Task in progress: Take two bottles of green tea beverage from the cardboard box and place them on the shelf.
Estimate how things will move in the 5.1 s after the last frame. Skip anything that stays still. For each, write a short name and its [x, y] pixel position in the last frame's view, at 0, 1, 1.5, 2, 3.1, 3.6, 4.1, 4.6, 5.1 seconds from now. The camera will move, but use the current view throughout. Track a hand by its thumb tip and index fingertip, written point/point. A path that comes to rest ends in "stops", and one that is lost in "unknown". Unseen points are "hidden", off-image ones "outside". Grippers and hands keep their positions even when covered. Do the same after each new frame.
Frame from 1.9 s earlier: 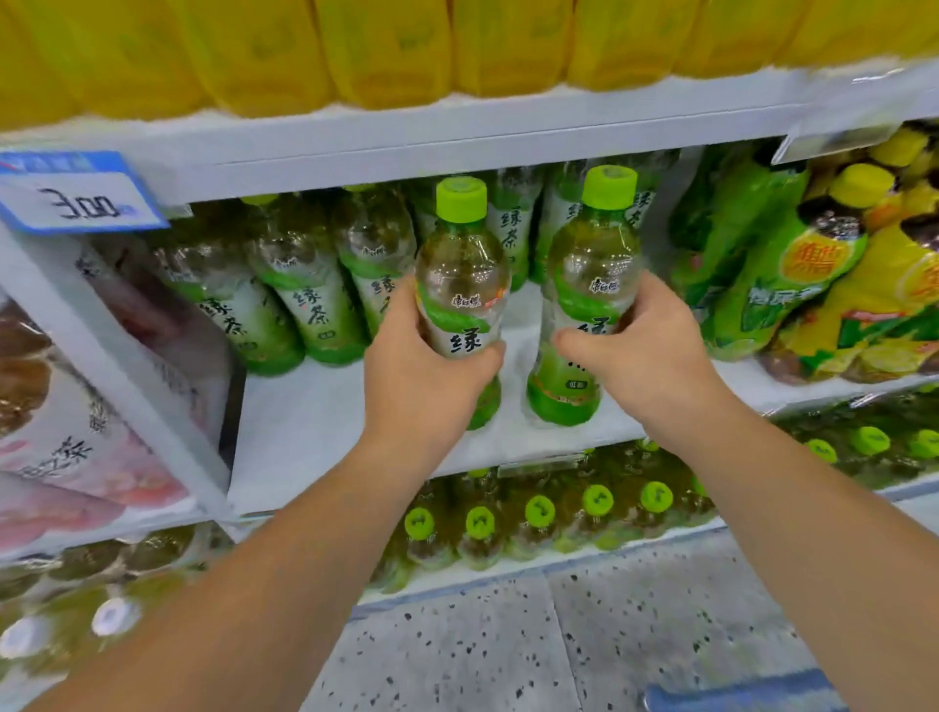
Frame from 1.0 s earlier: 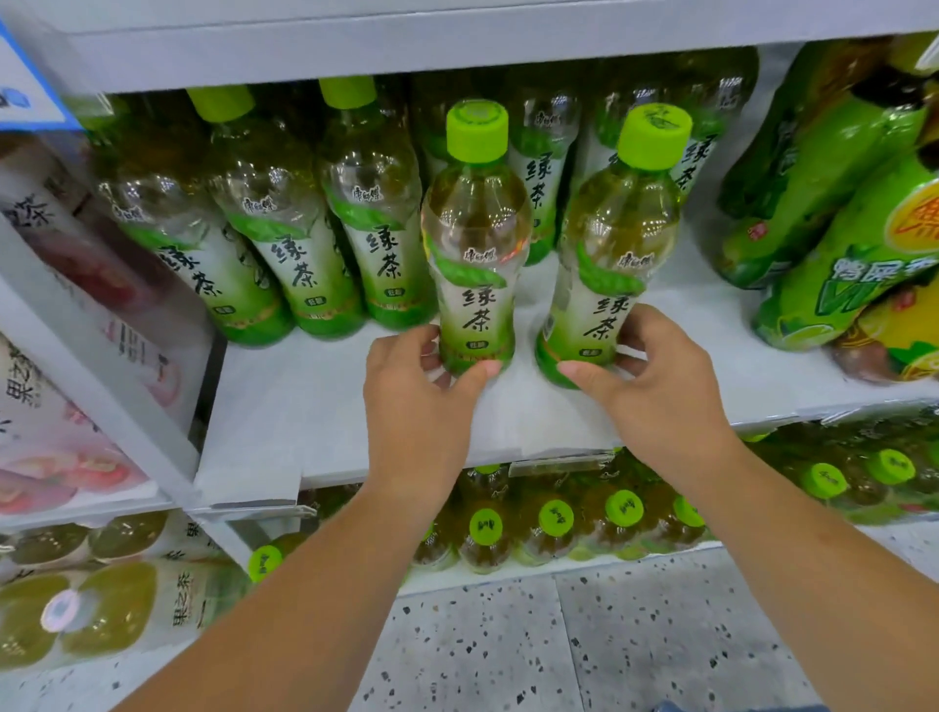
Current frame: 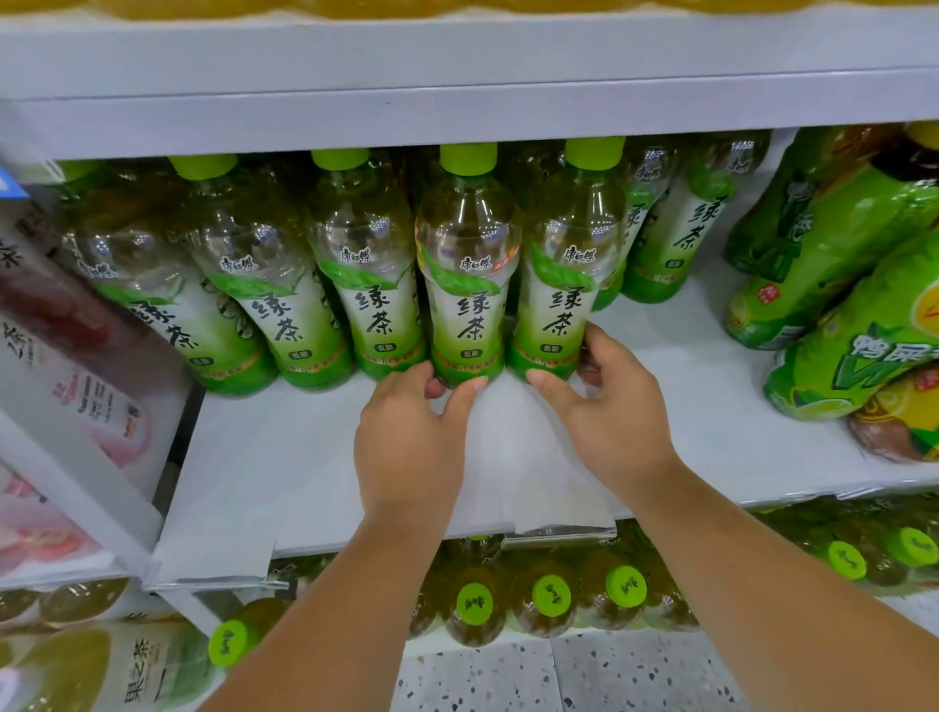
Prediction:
green tea bottle: [569, 264] [568, 262] [559, 284] stops
left hand: [475, 372]/[448, 390] [467, 364]/[429, 357] [476, 392]/[436, 358] [459, 567]/[452, 528] unknown
right hand: [530, 372]/[551, 323] [527, 364]/[551, 320] [575, 353]/[584, 337] [662, 573]/[640, 524] unknown

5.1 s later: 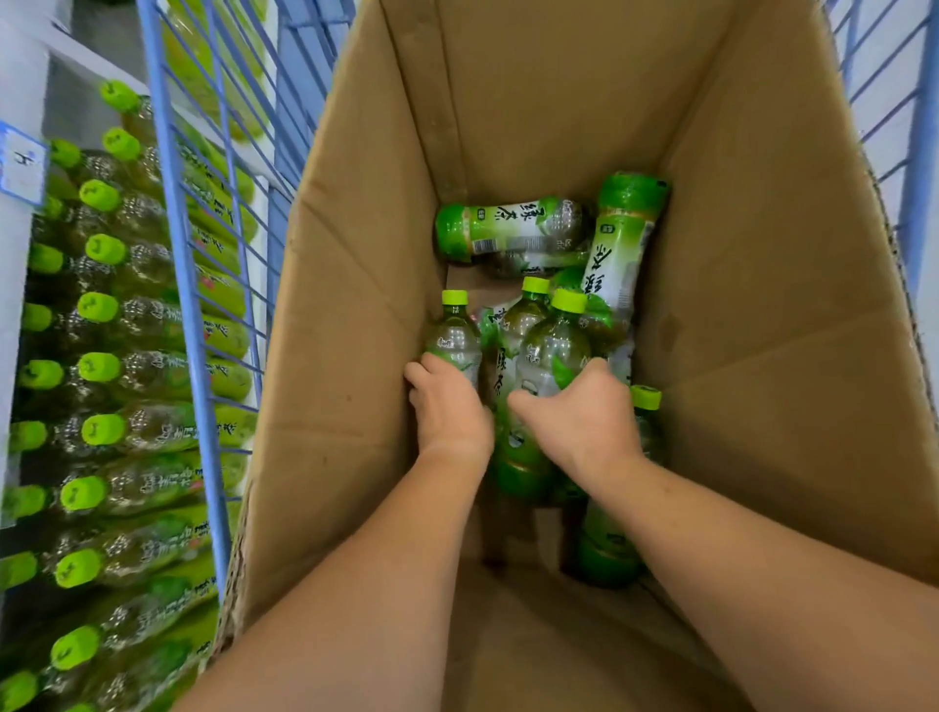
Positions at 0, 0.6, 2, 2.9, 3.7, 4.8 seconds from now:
green tea bottle: [455, 360] [472, 370] [441, 481] hidden hidden outside
green tea bottle: [546, 389] [567, 370] [728, 507] hidden hidden outside
left hand: [486, 409]/[440, 370] [484, 401]/[453, 373] [520, 514]/[442, 443] unknown
right hand: [520, 395]/[569, 387] [521, 359]/[547, 362] [631, 536]/[701, 465] unknown

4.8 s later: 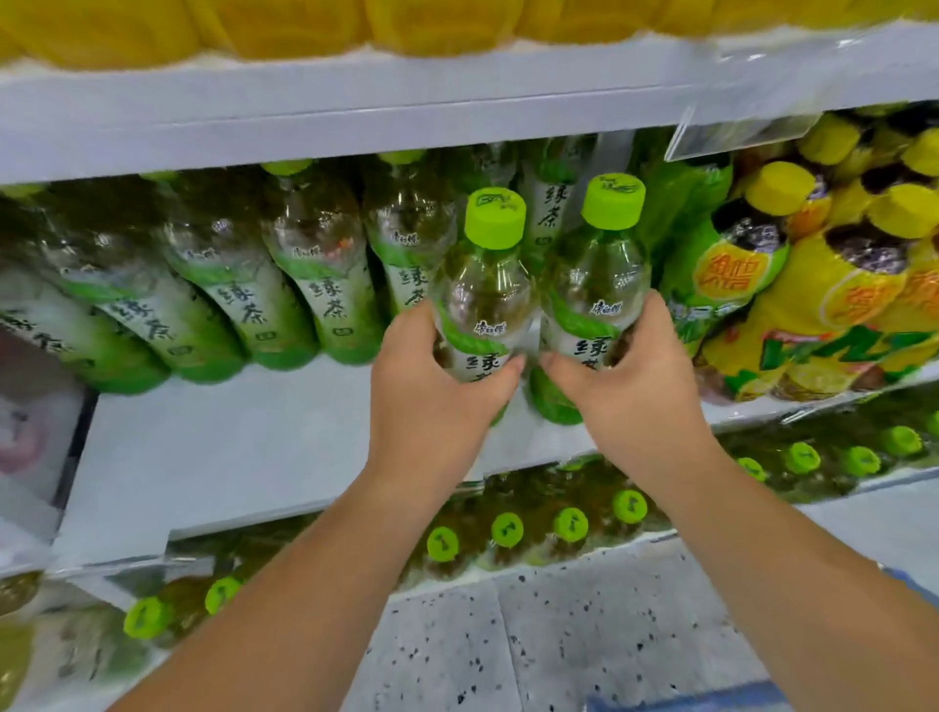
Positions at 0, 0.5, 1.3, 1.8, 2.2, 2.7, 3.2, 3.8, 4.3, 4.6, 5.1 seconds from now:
green tea bottle: [484, 308] [483, 307] [503, 252] [498, 243] [492, 240] [493, 239] [497, 262] stops
green tea bottle: [590, 298] [610, 307] [592, 242] [587, 229] [584, 228] [585, 227] [577, 250] stops
left hand: [523, 356]/[487, 306] [502, 402]/[472, 353] [512, 332]/[478, 368] [512, 321]/[489, 367] [510, 318]/[487, 349] [504, 324]/[480, 348] [500, 369]/[476, 342] [508, 533]/[475, 477] unknown
right hand: [540, 354]/[588, 305] [551, 388]/[589, 346] [553, 326]/[591, 292] [547, 314]/[592, 282] [547, 309]/[585, 284] [546, 309]/[589, 285] [563, 339]/[577, 320] [691, 533]/[683, 485] outside unknown

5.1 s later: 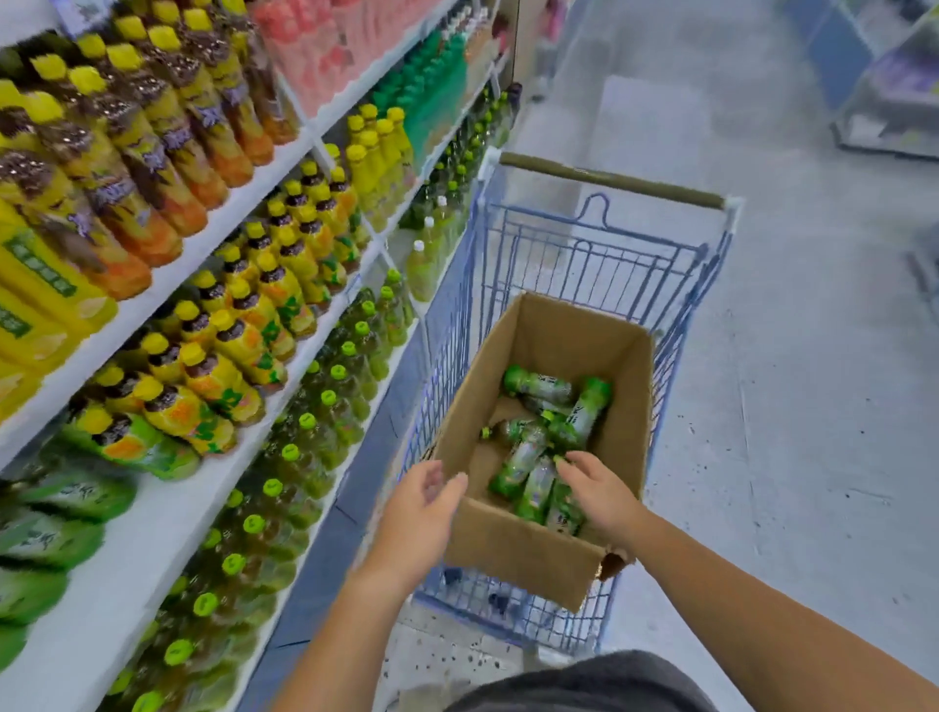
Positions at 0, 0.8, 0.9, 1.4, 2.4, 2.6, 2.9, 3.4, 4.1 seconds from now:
green tea bottle: [521, 458] [521, 458] [521, 458] [532, 456] [505, 455] [505, 453] [515, 441] [519, 413] [498, 415]
green tea bottle: [582, 414] [582, 414] [582, 414] [580, 422] [551, 447] [551, 449] [562, 441] [589, 431] [621, 425]
left hand: [469, 468]/[453, 453] [530, 435]/[517, 442] [529, 440]/[515, 445] [535, 467]/[521, 454] [525, 448]/[499, 450] [525, 447]/[499, 447] [536, 444]/[508, 435] [539, 425]/[517, 404] [525, 437]/[498, 399]
right hand: [557, 456]/[565, 452] [569, 420]/[570, 422] [569, 414]/[575, 411] [584, 412]/[574, 405] [527, 459]/[545, 464] [529, 458]/[539, 461] [542, 452]/[549, 446] [560, 441]/[576, 439] [591, 448]/[613, 427]

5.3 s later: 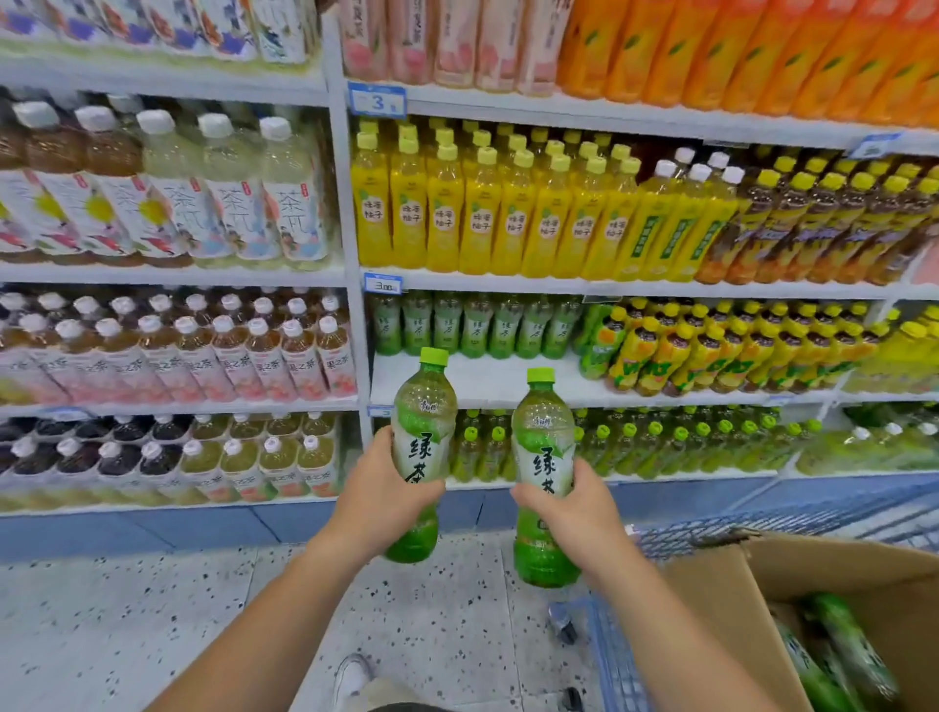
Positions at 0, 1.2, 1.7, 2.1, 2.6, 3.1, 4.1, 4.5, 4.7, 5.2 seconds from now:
green tea bottle: [420, 452] [388, 351] [389, 338] [387, 334] stops
green tea bottle: [544, 474] [431, 358] [434, 340] [433, 340] [424, 330] stops
left hand: [443, 487]/[424, 444] [405, 375]/[392, 361] [403, 359]/[380, 337] [401, 371]/[372, 359] [400, 366]/[370, 358] [396, 364]/[367, 357] [394, 378]/[380, 369] [381, 388]/[378, 386] [372, 409]/[371, 407] [374, 433]/[374, 430]
right hand: [513, 486]/[535, 466] [423, 377]/[437, 362] [421, 365]/[437, 341] [428, 382]/[434, 360] [419, 371]/[428, 352] [412, 369]/[426, 351] [423, 373]/[429, 359] [427, 384]/[435, 380] [428, 401]/[435, 400] [446, 453]/[458, 451]

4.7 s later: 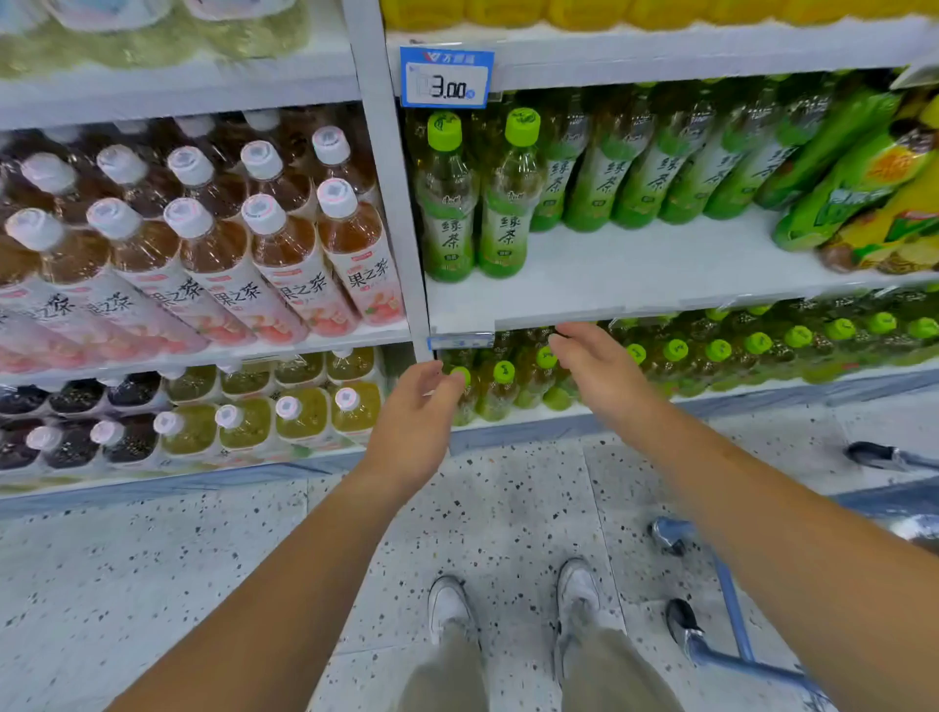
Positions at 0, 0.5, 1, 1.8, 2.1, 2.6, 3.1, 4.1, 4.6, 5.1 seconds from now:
left hand: [458, 373]/[447, 359] [508, 479]/[487, 442] outside/[904, 600] outside outside outside outside outside outside outside
right hand: [555, 340]/[556, 330] [665, 494]/[658, 461] outside outside outside outside outside outside outside outside

